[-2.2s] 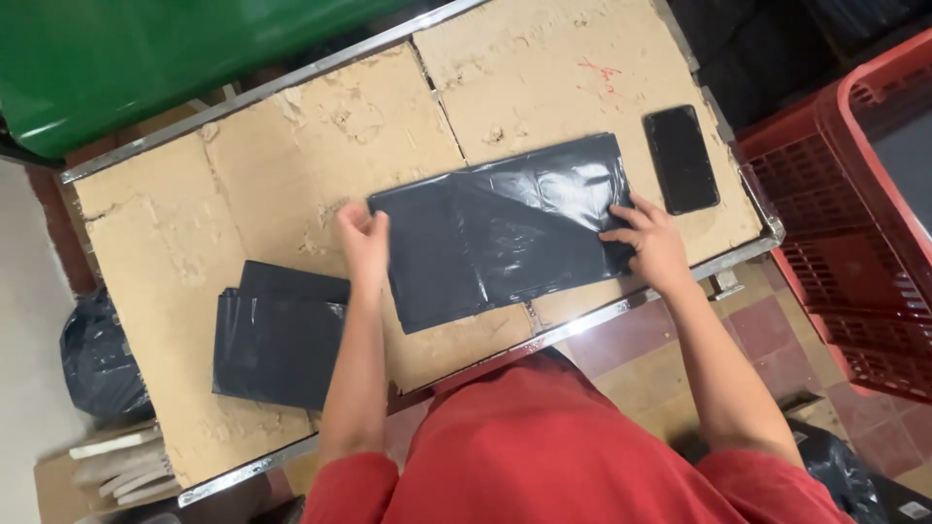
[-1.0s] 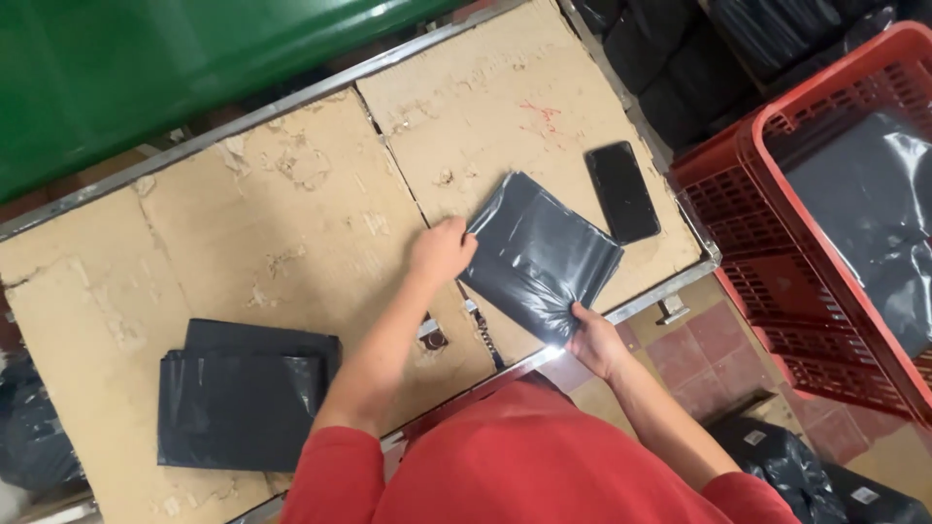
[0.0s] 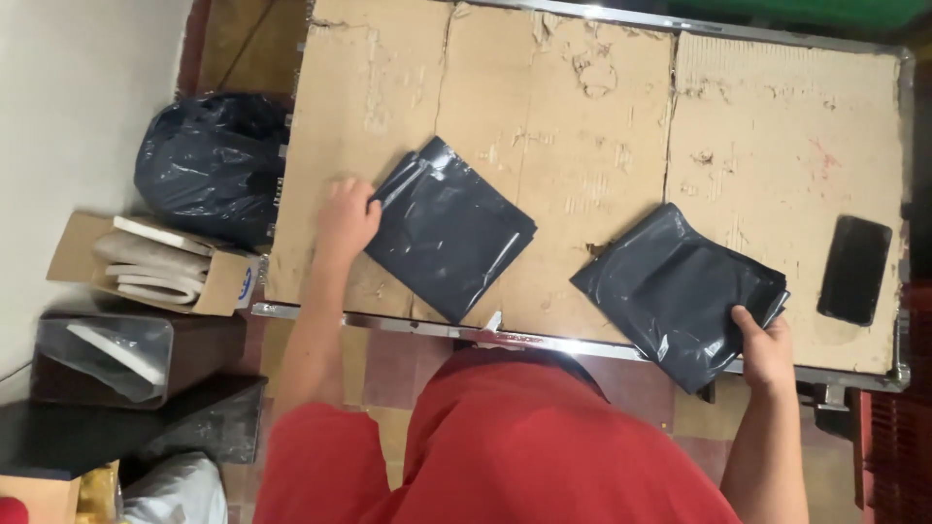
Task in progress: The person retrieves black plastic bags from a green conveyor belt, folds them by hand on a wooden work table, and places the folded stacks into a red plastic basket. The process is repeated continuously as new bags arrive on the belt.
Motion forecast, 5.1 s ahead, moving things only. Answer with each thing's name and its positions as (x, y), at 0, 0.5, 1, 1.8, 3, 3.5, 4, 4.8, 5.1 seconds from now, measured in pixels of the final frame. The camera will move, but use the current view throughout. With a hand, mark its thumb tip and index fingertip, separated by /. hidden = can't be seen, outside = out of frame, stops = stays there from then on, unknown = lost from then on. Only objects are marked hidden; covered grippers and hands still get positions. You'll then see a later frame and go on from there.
folded black plastic bag: (679, 297) (633, 272) (433, 224) (447, 221) outside outside outside outside outside
left hand: (375, 199)/(371, 201) (397, 187)/(381, 187) (372, 205)/(365, 202) (430, 193)/(398, 159) outside outside outside outside (763, 366)/(752, 363)
right hand: (739, 308)/(736, 301) (686, 271)/(693, 254) (489, 229)/(495, 223) (430, 326)/(425, 268) outside outside outside outside outside

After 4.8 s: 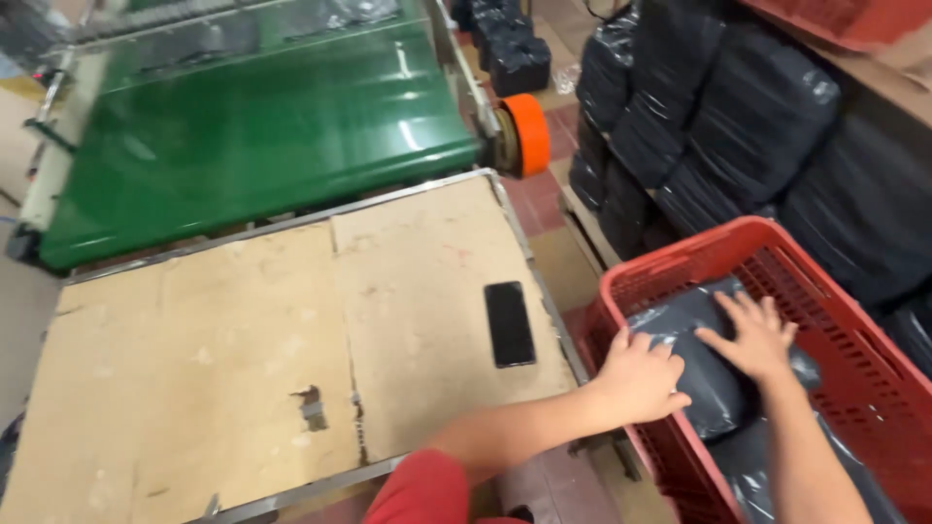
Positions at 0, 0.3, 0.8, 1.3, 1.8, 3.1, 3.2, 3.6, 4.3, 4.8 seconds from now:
folded black plastic bag: (714, 354) (680, 363) hidden hidden hidden hidden hidden hidden hidden hidden
long black plastic bag: hidden hidden hidden (131, 107) (140, 178) (131, 370) (118, 368) (121, 365) (172, 357) (147, 377)
long black plastic bag: hidden hidden hidden (290, 69) (328, 132) (357, 259) stops
left hand: (687, 401)/(669, 367) (389, 452)/(391, 451) (206, 330)/(214, 330) (153, 266)/(183, 273) (114, 260)/(147, 258) (52, 466)/(43, 481) (67, 486)/(57, 507) (74, 503)/(71, 510) (177, 372)/(155, 353) (47, 361)/(133, 350)
right hand: (695, 332)/(716, 293) (569, 328)/(578, 304) (371, 285)/(365, 286) (367, 219)/(359, 225) (357, 191)/(361, 205) (254, 370)/(277, 366) (259, 393)/(275, 387) (274, 401)/(288, 389) (238, 276)/(240, 238) (207, 325)/(204, 320)

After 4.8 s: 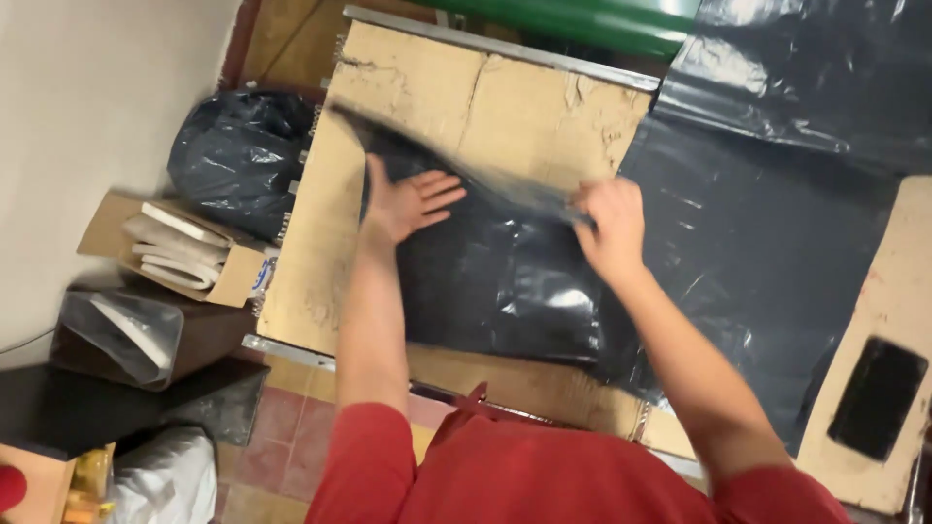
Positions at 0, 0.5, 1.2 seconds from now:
long black plastic bag: (488, 247) (471, 282) (458, 285)
left hand: (373, 153)/(444, 175) (385, 207)/(370, 192) (404, 294)/(378, 245)
right hand: (566, 215)/(572, 211) (559, 341)/(559, 321) (519, 261)/(557, 218)

